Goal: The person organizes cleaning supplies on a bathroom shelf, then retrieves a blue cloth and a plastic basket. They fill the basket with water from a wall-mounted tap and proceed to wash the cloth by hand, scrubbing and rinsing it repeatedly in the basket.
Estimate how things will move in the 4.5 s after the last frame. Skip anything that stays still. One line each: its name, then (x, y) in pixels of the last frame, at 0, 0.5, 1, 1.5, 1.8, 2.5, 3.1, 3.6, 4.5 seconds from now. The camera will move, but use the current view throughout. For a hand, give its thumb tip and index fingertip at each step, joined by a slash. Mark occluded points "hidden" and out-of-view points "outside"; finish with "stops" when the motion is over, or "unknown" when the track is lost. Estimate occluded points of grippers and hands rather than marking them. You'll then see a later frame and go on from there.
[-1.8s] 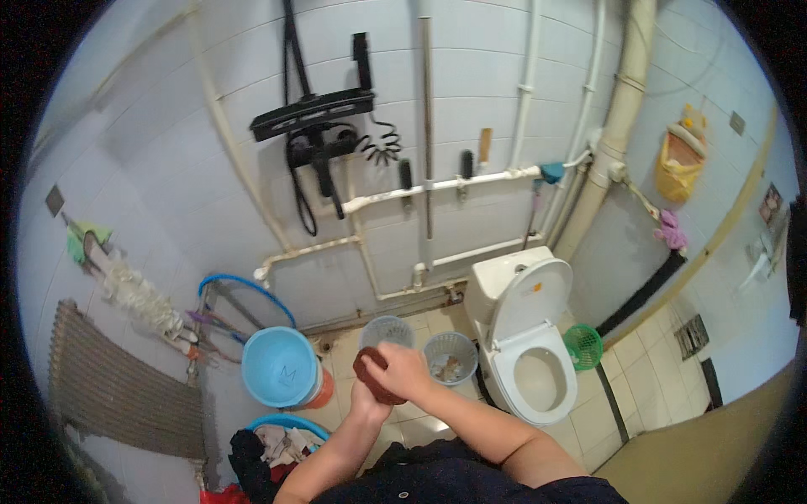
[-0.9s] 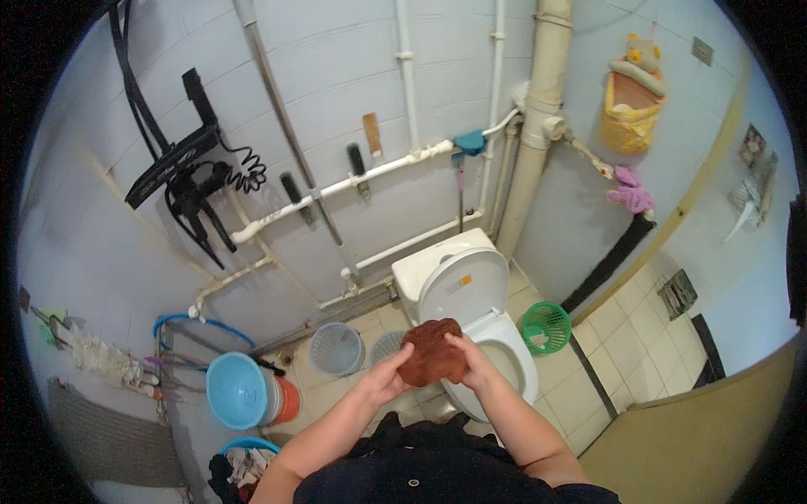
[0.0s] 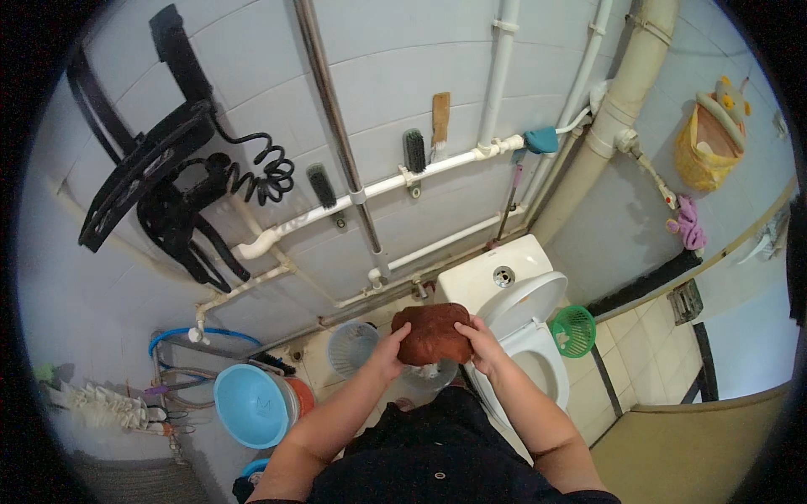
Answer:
brown cloth: (432, 334) (454, 283) (439, 255) (410, 277) (433, 284) (421, 376) (596, 468) (680, 467) (730, 317)
teal scrubbing mitt with blue cuff: (541, 140) (541, 140) (541, 140) (532, 135) (490, 156) (377, 351) (614, 435) (704, 420) (736, 292)
left hand: (408, 322)/(417, 323) (428, 267)/(446, 263) (411, 235)/(432, 226) (388, 247)/(403, 239) (413, 248)/(422, 239) (369, 352)/(408, 338) (582, 424)/(599, 424) (686, 417)/(687, 414) (728, 298)/(727, 302)
right hand: (459, 319)/(457, 315) (489, 256)/(477, 258) (509, 201)/(501, 205) (534, 143)/(531, 146) (497, 185)/(492, 179) (472, 363)/(423, 360) (631, 459)/(615, 444) (696, 463)/(692, 450) (743, 309)/(734, 307)

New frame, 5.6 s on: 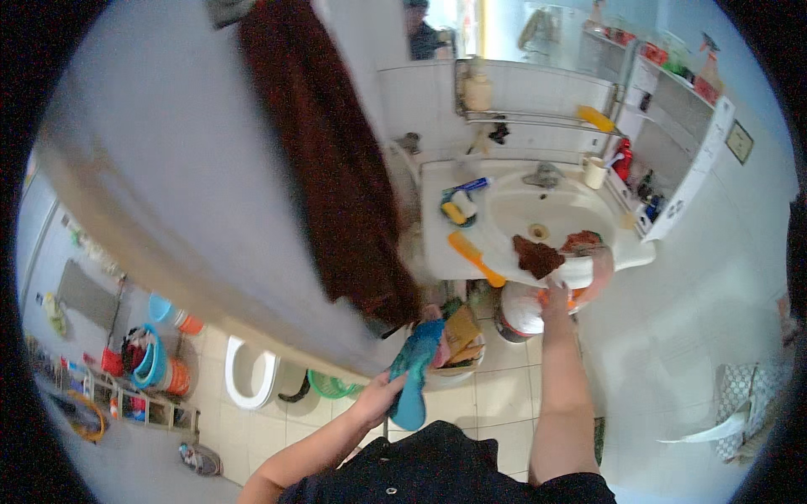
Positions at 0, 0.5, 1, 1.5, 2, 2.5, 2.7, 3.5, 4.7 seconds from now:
teal scrubbing mitt with blue cuff: (414, 372) (294, 423) (198, 421) (159, 386) (128, 347) (140, 331) (144, 322) (177, 315) (219, 351)
left hand: (409, 373)/(417, 370) (279, 424)/(283, 410) (181, 419)/(183, 410) (149, 390)/(143, 385) (131, 363)/(125, 357) (140, 350)/(141, 349) (143, 336)/(145, 336) (171, 353)/(172, 348) (186, 359)/(185, 358)
right hand: (548, 277)/(558, 276) (309, 412)/(314, 387) (210, 403)/(213, 398) (165, 367)/(168, 377) (134, 353)/(133, 358) (143, 332)/(144, 330) (149, 323)/(152, 322) (173, 331)/(177, 314) (205, 362)/(216, 361)

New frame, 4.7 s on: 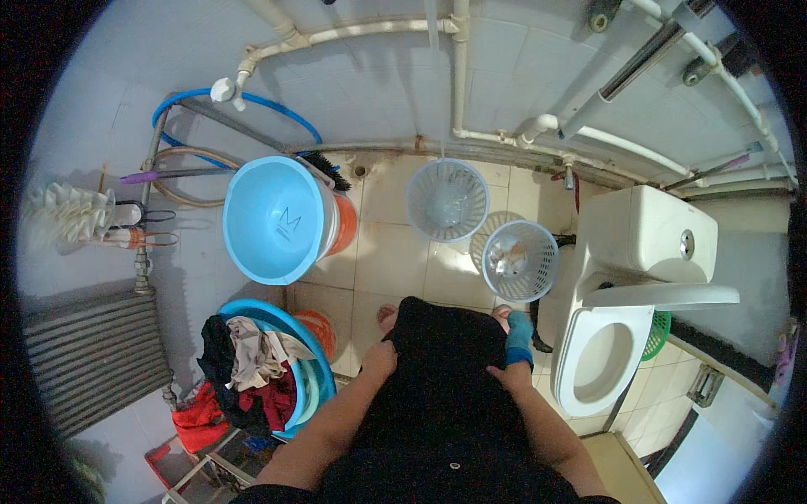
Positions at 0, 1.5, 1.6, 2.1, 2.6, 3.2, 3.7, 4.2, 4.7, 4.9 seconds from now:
teal scrubbing mitt with blue cuff: (518, 338) (464, 309) (473, 289) (447, 199) (435, 214) (445, 230) (450, 229) (456, 222) (441, 236) (441, 236)
pale blue plastic basket: (448, 200) (448, 200) (448, 200) (448, 203) (443, 219) (451, 215) (457, 220) (461, 215) (447, 225) (447, 225)
left hand: (398, 357)/(388, 352) (447, 328)/(450, 329) (450, 309)/(453, 308) (416, 200)/(410, 186) (412, 217)/(409, 201) (419, 208)/(417, 195) (424, 212)/(423, 198) (427, 206)/(425, 192) (440, 170)/(442, 150) (448, 168)/(453, 150)
right hand: (490, 370)/(507, 357) (455, 316)/(450, 295) (464, 296)/(461, 280) (451, 208)/(457, 203) (433, 232)/(435, 218) (437, 220)/(437, 221) (443, 248)/(447, 242) (458, 241)/(466, 236) (478, 99)/(484, 99) (510, 16)/(517, 8)

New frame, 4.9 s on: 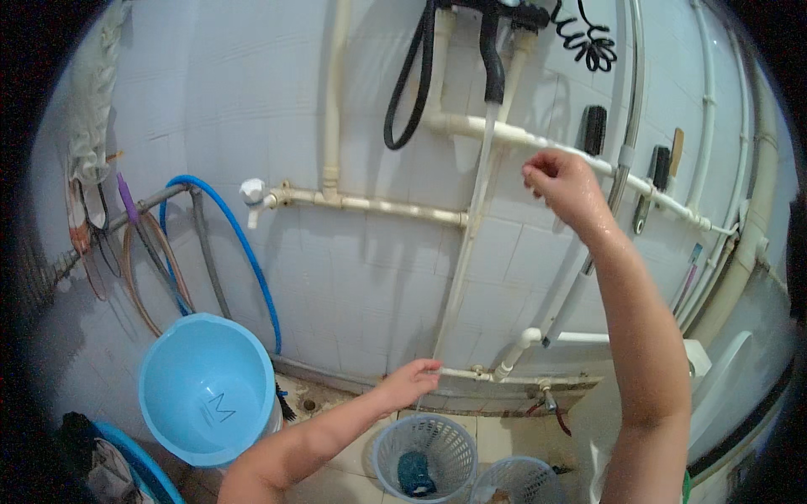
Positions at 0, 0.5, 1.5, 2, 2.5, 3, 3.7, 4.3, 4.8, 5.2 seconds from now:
teal scrubbing mitt with blue cuff: (415, 472) (415, 472) (412, 468) (424, 456) (407, 475) (412, 472) (428, 501) (403, 485) (429, 489) (407, 496)
pale blue plastic basket: (424, 457) (424, 457) (420, 457) (416, 456) (418, 458) (422, 457) (428, 457) (426, 457) (432, 461) (407, 462)
left hand: (434, 381)/(436, 366) (414, 369)/(411, 354) (383, 444)/(379, 429) (385, 443)/(384, 430) (390, 441)/(389, 430) unknown
right hand: (525, 173)/(526, 172) (523, 28)/(498, 13) (424, 483)/(418, 473) (431, 483)/(424, 471) (397, 474)/(407, 461) (414, 498)/(401, 486) (419, 498)/(421, 495) (414, 496)/(408, 486) (428, 500)/(431, 493) (396, 497)/(405, 494)

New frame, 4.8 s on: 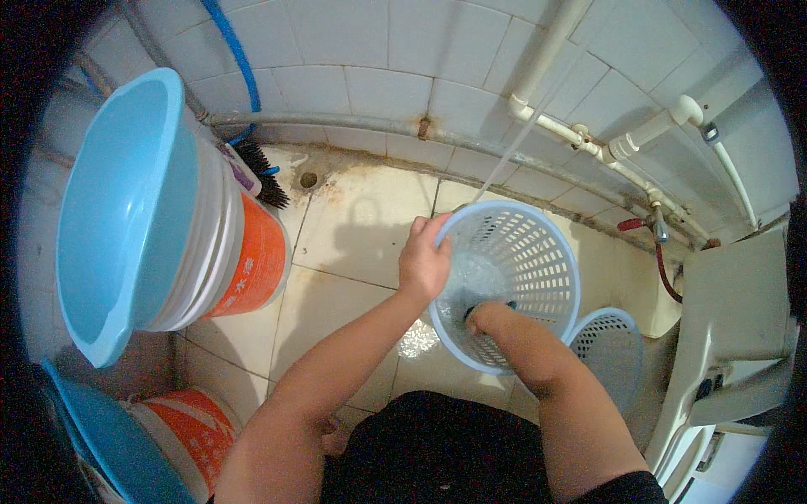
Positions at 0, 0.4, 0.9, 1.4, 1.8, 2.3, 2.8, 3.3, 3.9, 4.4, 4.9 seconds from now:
teal scrubbing mitt with blue cuff: (473, 312) (451, 337) (484, 331) (476, 327) (512, 316) (522, 306) (494, 326) (499, 326) (529, 322) (596, 287) (575, 258)
pale blue plastic basket: (503, 286) (458, 281) (377, 187) (387, 175) (438, 214) (433, 236) (394, 269) (400, 264) (440, 247) (451, 258) (452, 263)
left hand: (446, 239)/(446, 216) (392, 236)/(391, 213) (328, 193)/(350, 138) (336, 210)/(363, 159) (364, 215)/(361, 165) (367, 230)/(375, 195) (429, 281)/(436, 271) (436, 275)/(433, 272) (372, 233)/(379, 208) (411, 236)/(420, 225) (396, 224)/(408, 223)
right hand: (467, 328)/(470, 314) (429, 333)/(441, 323) (466, 287)/(458, 301) (468, 267)/(457, 285) (493, 263)/(488, 258) (488, 287)/(493, 272) (462, 315)/(463, 306) (463, 318)/(469, 303) (495, 295)/(497, 284) (525, 265)/(540, 254) (502, 239)/(514, 216)

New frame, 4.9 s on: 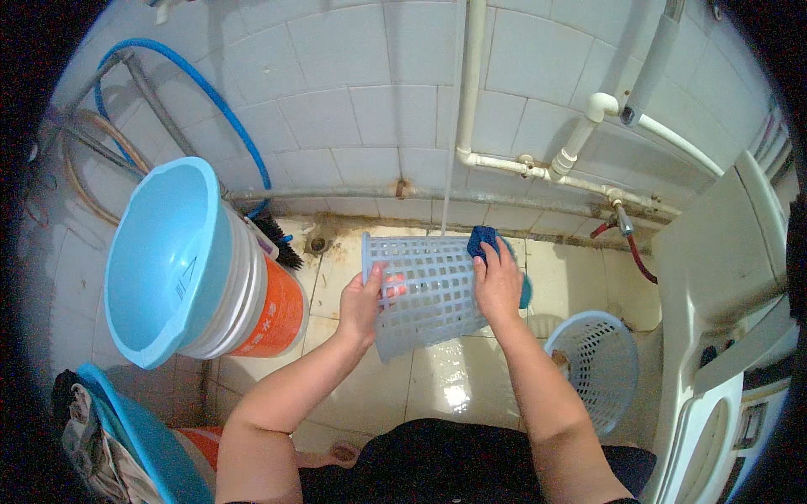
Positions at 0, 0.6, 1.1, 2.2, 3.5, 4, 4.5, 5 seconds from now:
teal scrubbing mitt with blue cuff: (493, 255) (454, 300) (505, 279) (481, 324) (481, 324) (481, 324) (481, 324) (480, 317)
pale blue plastic basket: (429, 290) (405, 267) (402, 293) (393, 282) (433, 254) (366, 246) (333, 254) (333, 254)
left hand: (379, 264)/(390, 264) (342, 273)/(357, 272) (328, 275)/(345, 281) (323, 260)/(334, 272) (408, 313)/(413, 309) (357, 304)/(359, 302) (374, 312)/(371, 294) (465, 360)/(463, 344)
right hand: (471, 265)/(478, 245) (427, 322)/(447, 295) (494, 287)/(494, 276) (467, 288)/(470, 283) (521, 285)/(508, 288) (538, 248)/(538, 254) (587, 285)/(593, 279) (575, 324)/(571, 306)

